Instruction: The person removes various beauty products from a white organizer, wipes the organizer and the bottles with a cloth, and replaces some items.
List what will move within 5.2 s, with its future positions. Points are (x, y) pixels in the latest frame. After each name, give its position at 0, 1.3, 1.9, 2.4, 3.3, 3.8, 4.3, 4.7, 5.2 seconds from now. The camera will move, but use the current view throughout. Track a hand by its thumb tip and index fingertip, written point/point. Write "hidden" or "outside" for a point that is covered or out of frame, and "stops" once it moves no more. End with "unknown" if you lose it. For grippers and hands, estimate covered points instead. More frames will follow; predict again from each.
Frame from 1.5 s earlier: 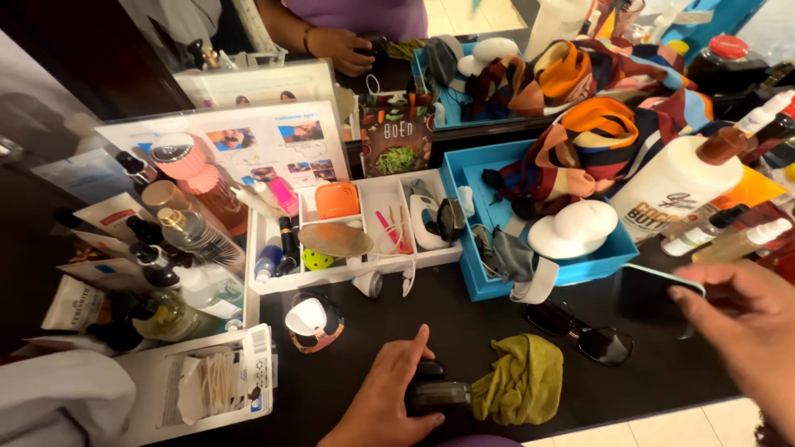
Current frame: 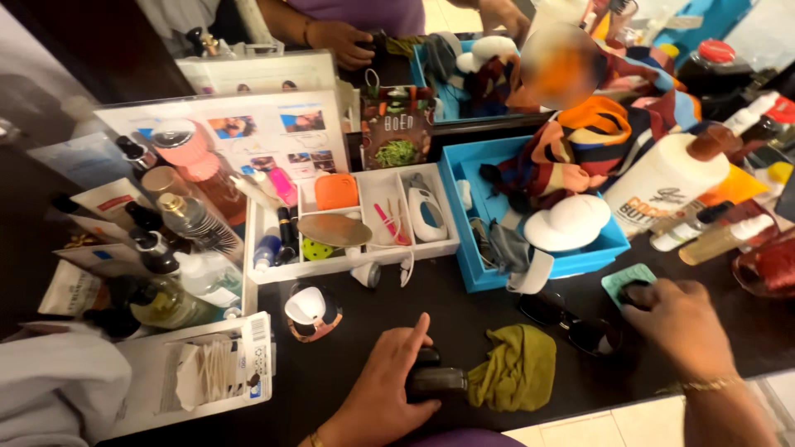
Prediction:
mint green blister pack: (625, 283) hidden (613, 297) stops
round black jar: (637, 296) hidden hidden hidden hidden hidden (578, 302) stops
white oval device with grey trim: (426, 211) (451, 162) (479, 197) stops
tan oval pumice stone: (334, 230) (334, 230) (328, 241) (456, 145) (463, 209) stops
white charging cable: (404, 248) (404, 248) (404, 248) (404, 248) (402, 270) (387, 243) (506, 128) (479, 169) (497, 186)
right hand: (626, 310)/(649, 298) (479, 163)/(479, 131) (370, 264)/(351, 233) (489, 167)/(489, 169) (399, 250)/(391, 228) (383, 201)/(385, 205) (537, 53)/(549, 60) (515, 172)/(519, 152) (362, 265)/(345, 253)

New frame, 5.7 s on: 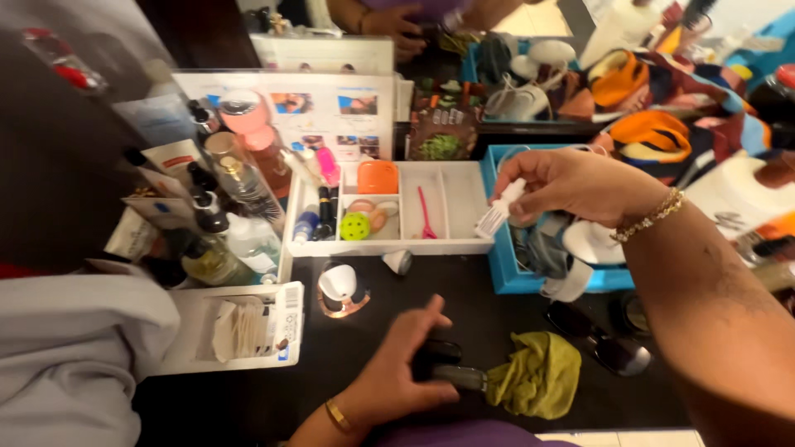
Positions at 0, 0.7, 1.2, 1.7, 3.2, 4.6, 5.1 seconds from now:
small white eye drop bottle: (498, 210) (457, 288) (458, 287) (461, 291) (310, 264) hidden (271, 263)
lime green perforated ball: (355, 226) (355, 226) (355, 226) (355, 226) hidden (363, 217) (553, 214)
left hand: (451, 398)/(438, 299) (455, 338)/(424, 316) (457, 339)/(430, 322) (460, 339)/(432, 323) (373, 345)/(366, 352) (354, 358)/(350, 365) (387, 350)/(384, 355)
right hand: (515, 213)/(495, 199) (467, 277)/(448, 254) (479, 263)/(455, 255) (479, 255)/(461, 258) (342, 241)/(334, 233) (359, 231)/(362, 200) (542, 223)/(545, 185)

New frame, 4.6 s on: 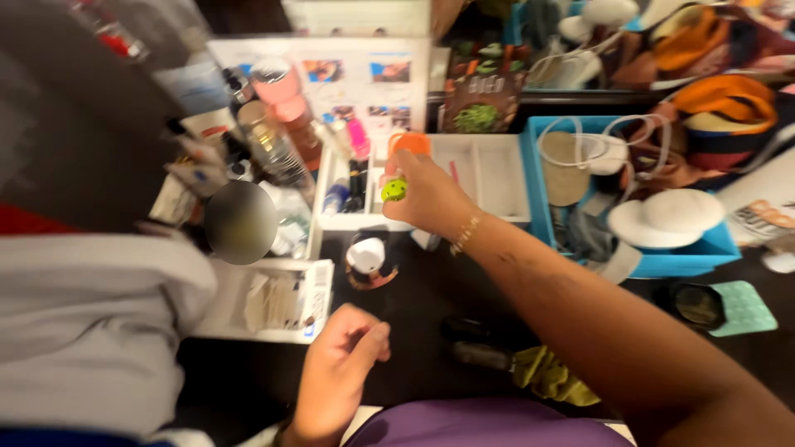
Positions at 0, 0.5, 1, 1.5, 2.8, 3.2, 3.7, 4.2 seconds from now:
lime green perforated ball: (394, 190) (605, 186) (617, 200) stops
round peach pad attachment: (430, 191) (430, 191) hidden hidden (481, 225) (479, 233) (468, 242) hidden
grey cone-shaped attachment: (425, 238) (425, 238) (425, 238) (425, 238) (445, 248) (440, 251) (451, 250) hidden
white and rose gold facial device: (366, 260) (366, 260) (366, 260) (366, 260) (366, 260) (366, 260) (366, 260) (389, 253)
left hand: (383, 331)/(380, 337) (416, 325)/(413, 330) (375, 346)/(374, 351) (398, 335)/(395, 340) (462, 266)/(439, 230) (459, 266)/(436, 238) (468, 276)/(432, 257) (396, 275)/(384, 239)
right hand: (390, 204)/(393, 172) (591, 196)/(596, 154) (406, 196)/(391, 184) (407, 199)/(405, 200) (490, 214)/(487, 208) (487, 221)/(486, 214) (441, 255)/(435, 240) (400, 183)/(394, 180)

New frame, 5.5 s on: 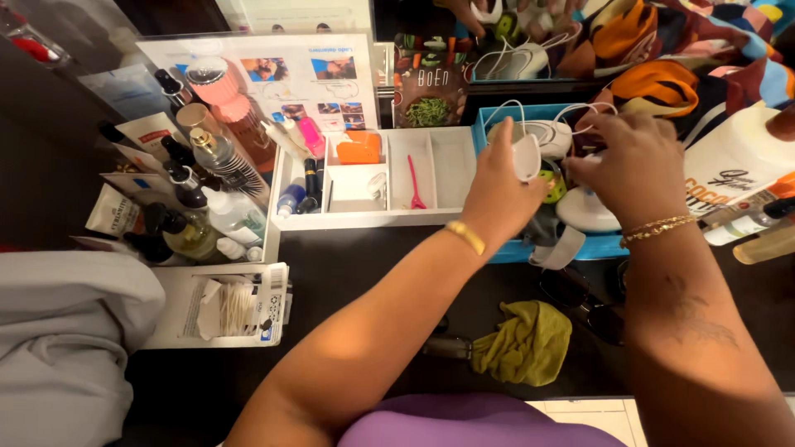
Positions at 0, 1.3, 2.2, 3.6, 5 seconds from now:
thin pink spatula: (414, 181) (554, 116) (569, 154) stops
small white case with red dot: (376, 185) hidden (414, 198) (492, 228) hidden
left hand: (545, 178)/(506, 117) (382, 196)/(390, 182) (396, 209)/(417, 167) (385, 190)/(363, 174) (464, 208)/(460, 209)
right hand: (574, 171)/(586, 126) (573, 130)/(571, 126) (443, 183)/(404, 185) (490, 204)/(463, 167) (486, 224)/(484, 233)

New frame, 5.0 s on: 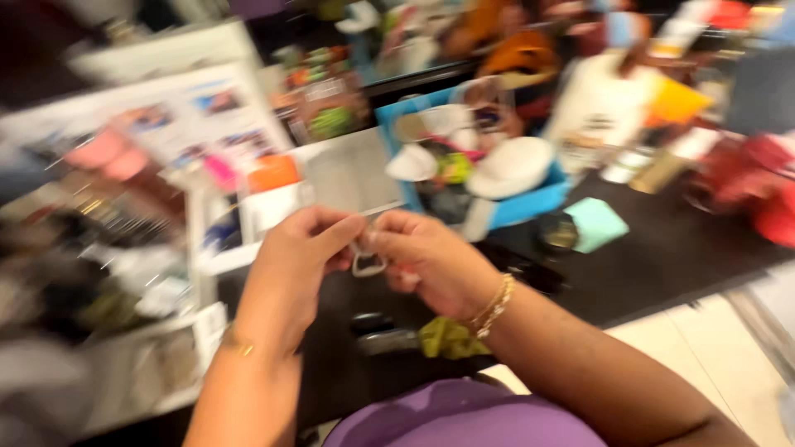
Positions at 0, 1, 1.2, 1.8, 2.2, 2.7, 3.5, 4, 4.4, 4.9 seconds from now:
small blue bottle with white cap: (221, 236) (221, 236) (221, 236) (221, 236) (220, 227) (218, 216) (409, 192) (452, 170) stops
orange square case: (273, 173) (273, 173) (273, 173) (273, 173) (273, 173) (273, 173) (273, 173) (273, 173) (273, 173) (306, 130)
pink bottle and white tubes: (216, 173) (216, 173) (216, 173) (216, 173) (216, 173) (216, 173) (216, 152) (236, 153) (240, 142) (247, 122)
left hand: (353, 224)/(354, 226) (582, 287)/(581, 279) (526, 300)/(518, 292) (337, 357)/(326, 356) (180, 269)/(178, 261) (173, 270)/(169, 262) (240, 160)/(201, 147) (248, 162)/(227, 152) (229, 173)/(224, 161) (258, 129)/(236, 122)
right hand: (371, 233)/(375, 242) outside outside (610, 205)/(600, 190) (254, 264)/(224, 247) (206, 228)/(194, 212) (400, 180)/(403, 173) (440, 108)/(456, 85) (326, 183)/(321, 164) (317, 142)/(324, 116)

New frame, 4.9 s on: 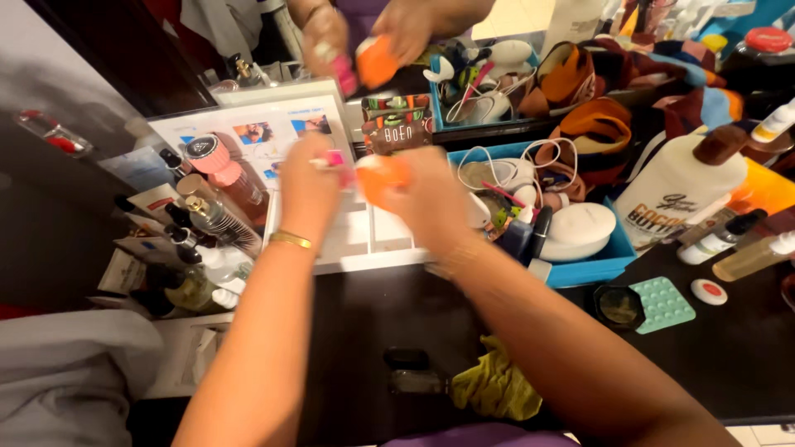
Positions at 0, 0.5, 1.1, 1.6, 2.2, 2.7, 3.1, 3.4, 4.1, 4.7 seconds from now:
orange square case: (381, 179) (535, 195) (535, 205) (519, 181) (519, 181) (519, 181) (519, 181) hidden hidden hidden
pink bottle and white tubes: (335, 166) (517, 183) (549, 176) (549, 193) (549, 193) (549, 193) (549, 193) hidden hidden hidden
black and gold makeup tubes: (292, 236) (292, 236) (292, 236) (298, 229) (303, 222) (311, 201) (480, 169) (544, 151) hidden hidden
white compartment organizer tray: (366, 223) (366, 223) (366, 223) (366, 223) (366, 223) (366, 223) (366, 223) (375, 217) (374, 238) (357, 244)
brown BoEn packet: (400, 132) (400, 132) (400, 132) (400, 132) (400, 132) (400, 132) (400, 132) (400, 132) (400, 132) (436, 154)
left hand: (342, 167)/(326, 160) (528, 163)/(514, 155) (538, 161)/(525, 132) (306, 225)/(298, 220) (300, 243)/(298, 220) (319, 214)/(306, 182) (411, 238)/(408, 187) (329, 247)/(330, 240) (317, 271)/(325, 255) (302, 286)/(326, 268)
right hand: (389, 189)/(400, 167) (555, 173)/(566, 171) (550, 184)/(565, 166) (393, 259)/(393, 255) (328, 246)/(335, 247) (322, 212)/(307, 216) (484, 152)/(483, 163) (545, 159)/(562, 163) (543, 156)/(570, 154) (484, 131)/(483, 128)

